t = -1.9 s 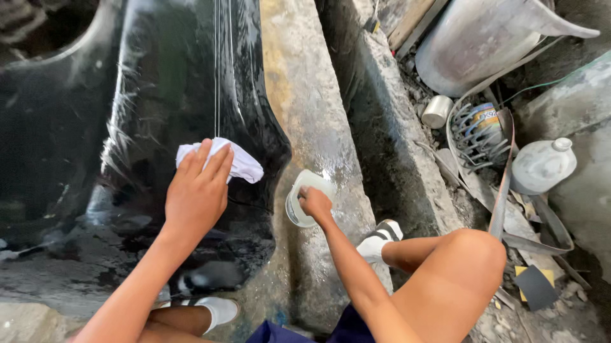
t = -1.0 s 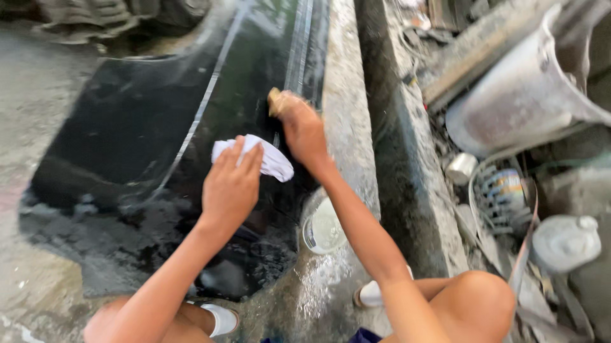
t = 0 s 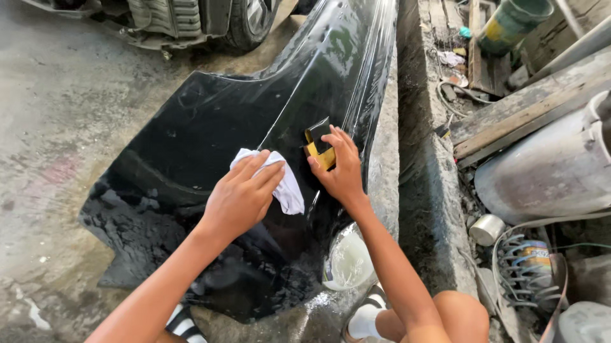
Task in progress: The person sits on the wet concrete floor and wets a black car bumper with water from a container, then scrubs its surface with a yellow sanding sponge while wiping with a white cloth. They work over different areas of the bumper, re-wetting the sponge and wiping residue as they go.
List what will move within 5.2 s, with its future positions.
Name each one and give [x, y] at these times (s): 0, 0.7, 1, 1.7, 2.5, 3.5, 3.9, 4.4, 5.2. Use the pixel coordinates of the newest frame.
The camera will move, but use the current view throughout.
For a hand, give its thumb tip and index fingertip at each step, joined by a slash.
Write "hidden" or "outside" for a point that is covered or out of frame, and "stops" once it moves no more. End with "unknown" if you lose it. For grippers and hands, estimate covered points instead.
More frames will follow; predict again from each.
white cloth: [277, 177] [290, 203] [286, 209] [283, 206] [265, 212] [274, 216] [274, 198] [265, 211] [276, 199]
yellow and black sanding sponge: [321, 146] [316, 149] [315, 153] [313, 142] [297, 147] [312, 134] [309, 139] [308, 148] [329, 104]
left hand: [271, 191]/[281, 169] [314, 155]/[306, 142] [303, 151]/[308, 160] [288, 142]/[303, 153] [284, 153]/[280, 134] [306, 147]/[300, 130] [304, 147]/[292, 130] [298, 148]/[287, 143] [277, 199]/[276, 172]
right hand: [311, 156]/[324, 136] [312, 172]/[322, 147] [305, 176]/[326, 143] [300, 162]/[327, 151] [290, 177]/[311, 155] [304, 152]/[313, 128] [299, 161]/[313, 135] [296, 168]/[304, 142] [324, 112]/[333, 91]

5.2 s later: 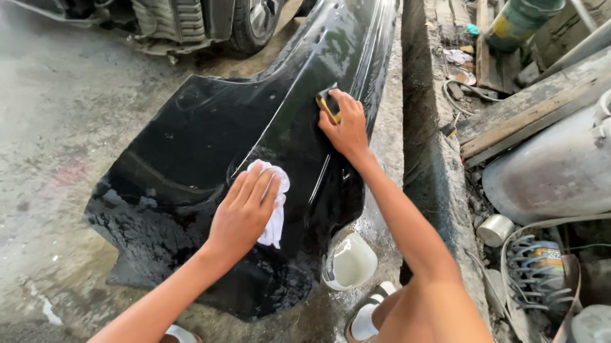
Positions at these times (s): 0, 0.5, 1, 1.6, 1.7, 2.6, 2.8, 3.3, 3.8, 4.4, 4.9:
white cloth: [273, 198] [265, 194] [259, 199] [225, 191] stops
yellow and black sanding sponge: [327, 104] [311, 112] [309, 96] [262, 160] [319, 88] [283, 161] [322, 84] [310, 105] [321, 92] [313, 115] [312, 111]
left hand: [274, 198]/[273, 171] [262, 203]/[271, 178] [252, 203]/[263, 181] [218, 189]/[221, 166] [217, 189]/[219, 168] [220, 187]/[224, 163] [220, 186]/[223, 164] [221, 186]/[222, 164] [220, 188]/[223, 166] [220, 182]/[225, 160] [222, 184]/[226, 162]
right hand: [322, 112]/[331, 91] [306, 129]/[307, 108] [305, 116]/[305, 115] [292, 195]/[285, 184] [322, 103]/[320, 103] [291, 171]/[301, 132] [325, 110]/[321, 98] [320, 140]/[319, 112] [332, 115]/[329, 100] [317, 103]/[316, 106] [305, 115]/[324, 95]

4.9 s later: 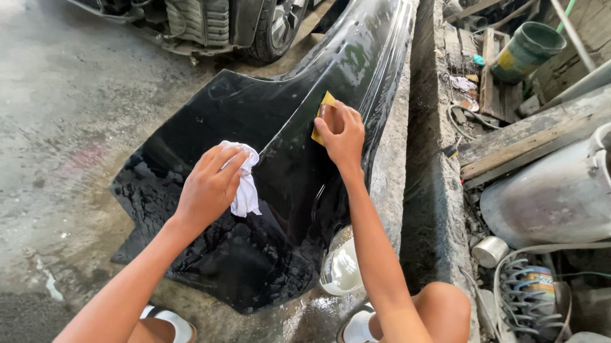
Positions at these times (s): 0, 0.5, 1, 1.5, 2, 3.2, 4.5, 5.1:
white cloth: [244, 178] [244, 179] [245, 179] [246, 177] [247, 176] [249, 171] [276, 189] [280, 187]
yellow and black sanding sponge: [326, 117] [326, 117] [332, 109] [280, 176] [304, 135] [303, 144] [383, 99] [360, 153]
left hand: [239, 174]/[246, 153] [239, 172]/[247, 152] [241, 170]/[247, 152] [242, 168]/[249, 150] [239, 172]/[246, 155] [247, 164]/[251, 148] [277, 190]/[286, 172] [284, 190]/[294, 170]
right hand: [319, 120]/[338, 103] [313, 118]/[338, 108] [319, 125]/[335, 113] [299, 191]/[290, 173] [326, 143]/[319, 135] [328, 147]/[318, 142] [381, 115]/[386, 99] [376, 171]/[365, 156]

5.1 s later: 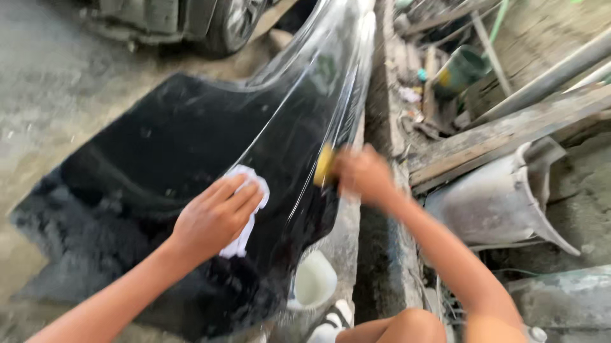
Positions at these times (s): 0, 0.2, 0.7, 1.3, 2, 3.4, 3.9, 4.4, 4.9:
white cloth: [245, 208] [244, 206] [243, 211] [238, 216] [240, 211] [232, 211] [141, 195] [150, 199] [182, 220]
yellow and black sanding sponge: [327, 165] [342, 115] [339, 117] [318, 161] [336, 120] [276, 180] [180, 152] [148, 99] [126, 89]
left hand: [249, 211]/[261, 189] [247, 211]/[258, 191] [245, 214]/[256, 193] [239, 220]/[252, 199] [245, 219]/[256, 197] [234, 211]/[244, 195] [124, 185]/[129, 164] [140, 197]/[143, 174] [186, 229]/[198, 210]
right hand: [342, 184]/[332, 168] [343, 134]/[339, 122] [340, 135]/[346, 119] [332, 170]/[327, 160] [331, 136]/[335, 131] [274, 205]/[278, 193] [215, 162]/[208, 152] [171, 126]/[161, 120] [148, 117]/[138, 105]

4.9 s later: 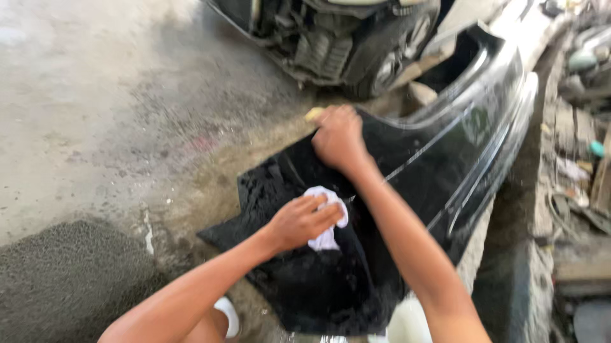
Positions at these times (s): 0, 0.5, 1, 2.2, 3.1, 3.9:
white cloth: [326, 217] [325, 228] [311, 216] [299, 180] [291, 199] [277, 181]
yellow and black sanding sponge: [316, 116] [266, 173] [339, 114] [451, 163] [328, 219] [306, 231]
left hand: [326, 226]/[339, 214] [328, 233]/[339, 225] [313, 221]/[322, 214] [291, 154]/[288, 147] [288, 184]/[289, 177] [272, 161]/[271, 152]
right hand: [322, 137]/[319, 128] [286, 180]/[272, 171] [339, 139]/[329, 127] [451, 177]/[452, 168] [341, 229]/[339, 220] [315, 238]/[311, 228]

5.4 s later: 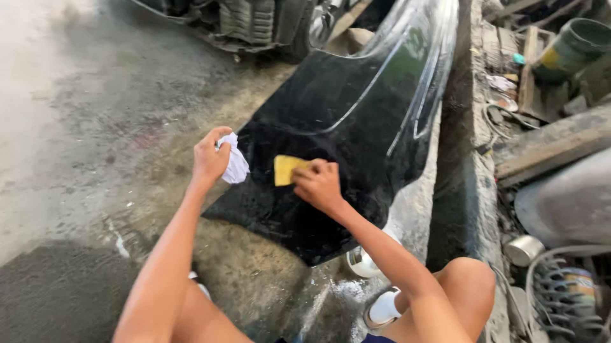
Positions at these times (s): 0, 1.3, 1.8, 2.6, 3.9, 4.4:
yellow and black sanding sponge: [290, 171] [377, 247] [387, 241] [406, 231] [410, 223] [427, 241]
left hand: [227, 142]/[230, 127] [382, 231]/[368, 228] [378, 233]/[381, 247] [408, 212]/[401, 212] [415, 222]/[415, 216] [383, 245]/[379, 239]
right hand: [298, 186]/[295, 177] [367, 240]/[373, 247] [364, 251]/[366, 247] [419, 221]/[412, 211] [419, 212]/[411, 209] [440, 231]/[430, 231]

